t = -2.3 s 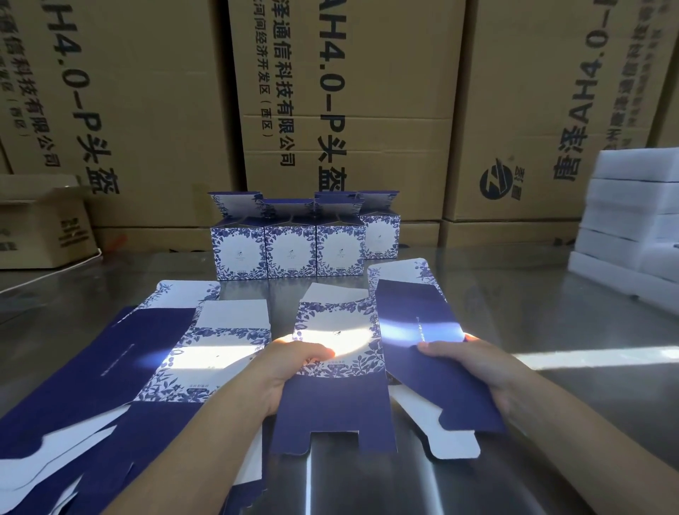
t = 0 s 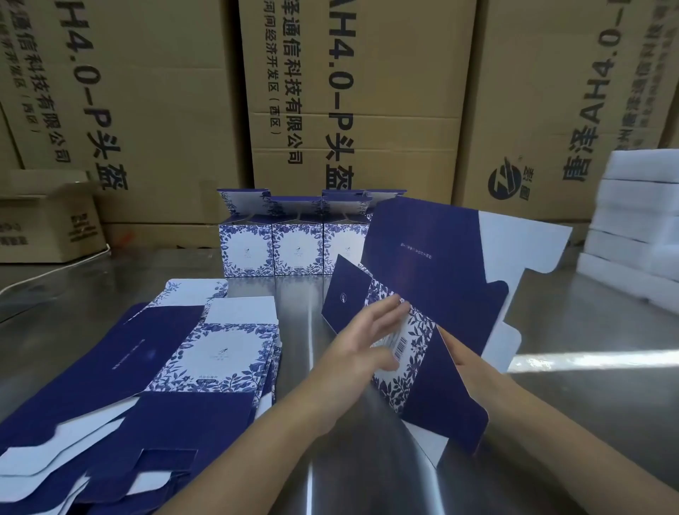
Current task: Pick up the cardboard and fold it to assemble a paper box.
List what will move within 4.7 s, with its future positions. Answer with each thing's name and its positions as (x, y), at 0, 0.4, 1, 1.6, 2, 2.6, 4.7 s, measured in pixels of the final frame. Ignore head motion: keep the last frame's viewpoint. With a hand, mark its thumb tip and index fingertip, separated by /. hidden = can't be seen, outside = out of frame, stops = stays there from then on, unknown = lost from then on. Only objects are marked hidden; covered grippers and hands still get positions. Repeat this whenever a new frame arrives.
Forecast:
blue and white floral paper box: (430, 313) (409, 313) (407, 303) (401, 309) (400, 304) (401, 304) (431, 285)
left hand: (391, 358)/(402, 297) (363, 341)/(379, 298) (404, 346)/(385, 287) (405, 353)/(406, 302) (391, 360)/(406, 300) (396, 362)/(413, 299) (402, 355)/(405, 287)

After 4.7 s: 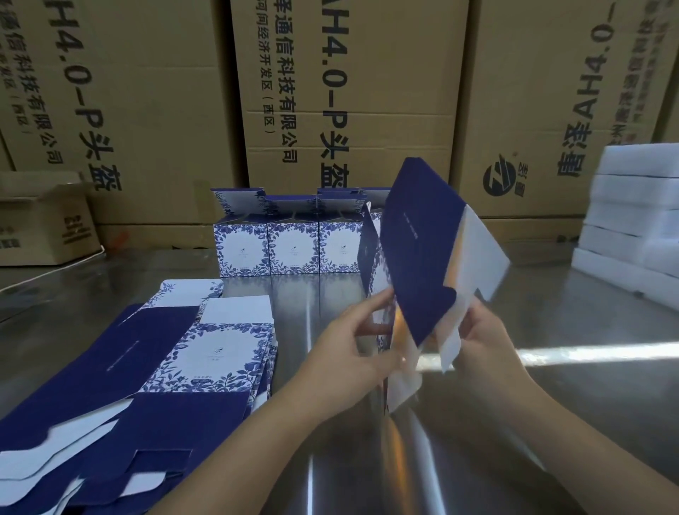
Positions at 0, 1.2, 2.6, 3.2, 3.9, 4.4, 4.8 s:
blue and white floral paper box: (424, 281) (385, 334) (384, 349) (394, 365) (387, 364) (387, 364) (376, 349)
left hand: (397, 352)/(399, 284) (377, 349)/(346, 294) (354, 325)/(360, 290) (388, 344)/(398, 311) (390, 335)/(404, 311) (392, 332)/(402, 302) (353, 320)/(355, 302)
right hand: (409, 331)/(413, 299) (426, 336)/(431, 291) (442, 337)/(441, 341) (407, 350)/(388, 317) (405, 342)/(393, 323) (398, 338)/(392, 320) (421, 332)/(413, 306)

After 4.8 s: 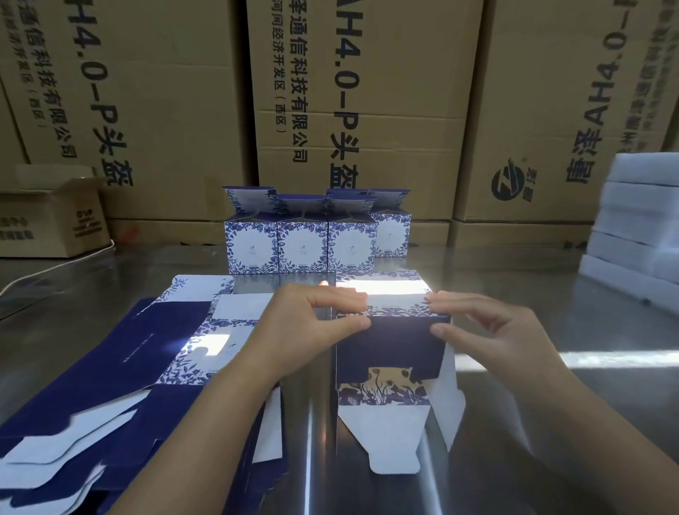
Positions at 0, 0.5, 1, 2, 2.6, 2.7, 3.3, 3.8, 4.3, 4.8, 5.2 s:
blue and white floral paper box: (390, 348) (388, 344) (387, 343) (391, 351) (387, 350) (386, 350) (384, 345) (377, 340) (363, 335) (361, 333) (368, 312)
left hand: (368, 319)/(371, 302) (361, 315)/(365, 301) (381, 322)/(388, 301) (396, 324)/(401, 305) (393, 317)/(395, 310) (387, 315)/(390, 309) (366, 314)/(365, 302) (346, 310)/(347, 307) (333, 298)/(331, 294) (331, 295)/(328, 296) (324, 290)/(311, 287)
right hand: (435, 332)/(427, 307) (437, 322)/(431, 312) (423, 327)/(415, 309) (404, 331)/(395, 312) (407, 328)/(402, 317) (410, 329)/(409, 317) (420, 322)/(417, 311) (441, 306)/(427, 290) (403, 398)/(397, 360) (402, 407)/(385, 343) (422, 329)/(428, 279)

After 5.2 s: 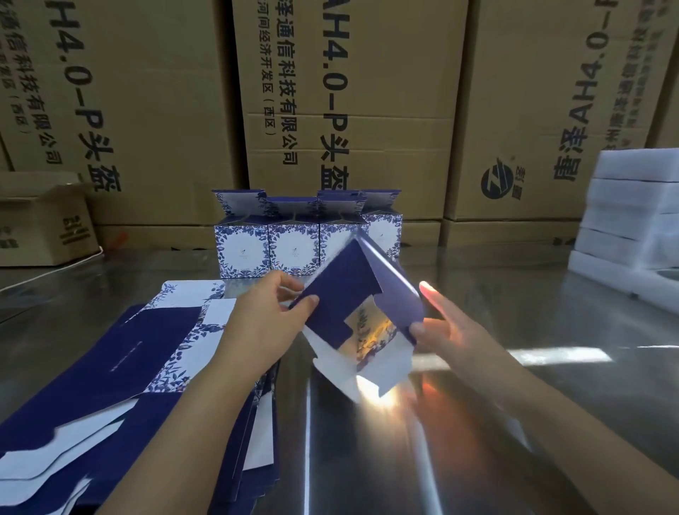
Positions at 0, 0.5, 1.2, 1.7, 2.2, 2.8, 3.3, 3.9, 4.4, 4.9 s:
blue and white floral paper box: (359, 313) (373, 322) (365, 328) (367, 334) (376, 346) (368, 343) (351, 337) (357, 339) stops
left hand: (314, 292)/(301, 290) (340, 327)/(322, 271) (360, 314)/(331, 296) (370, 329)/(337, 297) (386, 354)/(382, 306) (374, 338)/(372, 295) (354, 329)/(352, 289) (360, 344)/(360, 289) (362, 346)/(361, 289) (365, 350)/(363, 290)
right hand: (412, 329)/(418, 278) (425, 299)/(413, 280) (404, 355)/(402, 294) (434, 365)/(403, 287) (412, 331)/(416, 318) (407, 327)/(400, 312) (380, 321)/(379, 307) (393, 320)/(392, 307) (389, 321)/(387, 307) (374, 322)/(372, 307)

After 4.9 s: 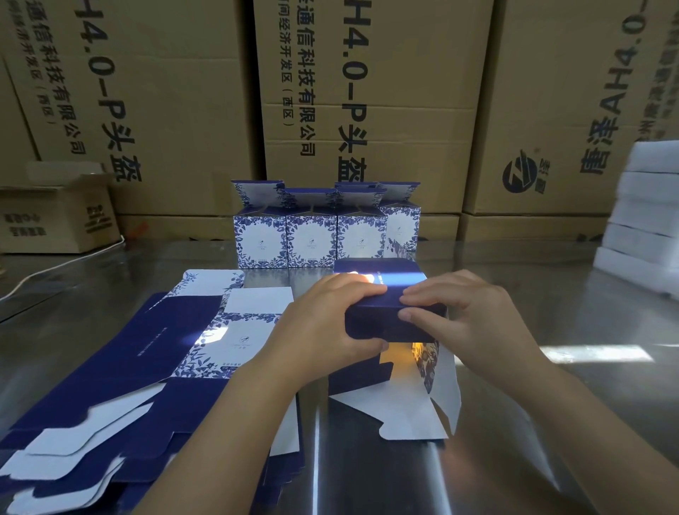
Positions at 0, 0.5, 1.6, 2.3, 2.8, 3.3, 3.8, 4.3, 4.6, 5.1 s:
left hand: (390, 342)/(388, 282) (392, 342)/(390, 283) (395, 309)/(403, 289) (382, 311)/(392, 302) (384, 307)/(392, 305) (373, 308)/(378, 299) (374, 306)/(379, 298) (370, 307)/(377, 283) (369, 307)/(377, 289) (363, 310)/(370, 289)
right hand: (400, 314)/(398, 299) (403, 312)/(402, 303) (414, 316)/(410, 296) (413, 313)/(410, 296) (411, 312)/(408, 296) (411, 311)/(413, 295) stops

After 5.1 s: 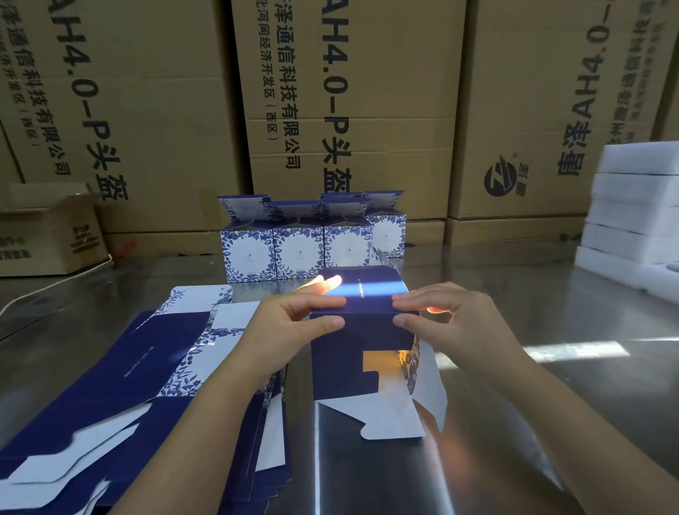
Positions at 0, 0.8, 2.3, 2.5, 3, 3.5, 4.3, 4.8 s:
blue and white floral paper box: (364, 337) (367, 338) (374, 350) (374, 351) (374, 352) (372, 345) (352, 332) (354, 307)
left hand: (345, 321)/(350, 300) (322, 318)/(320, 315) (381, 327)/(386, 317) (385, 327)/(386, 316) (385, 326)/(387, 318) (385, 320)/(390, 313) (346, 304)/(356, 290) (324, 284)/(330, 261)
right hand: (393, 316)/(392, 305) (395, 315)/(396, 307) (385, 329)/(378, 321) (388, 327)/(383, 320) (390, 329)/(385, 324) (399, 328)/(395, 318) (422, 357)/(399, 329) (389, 341)/(376, 333)

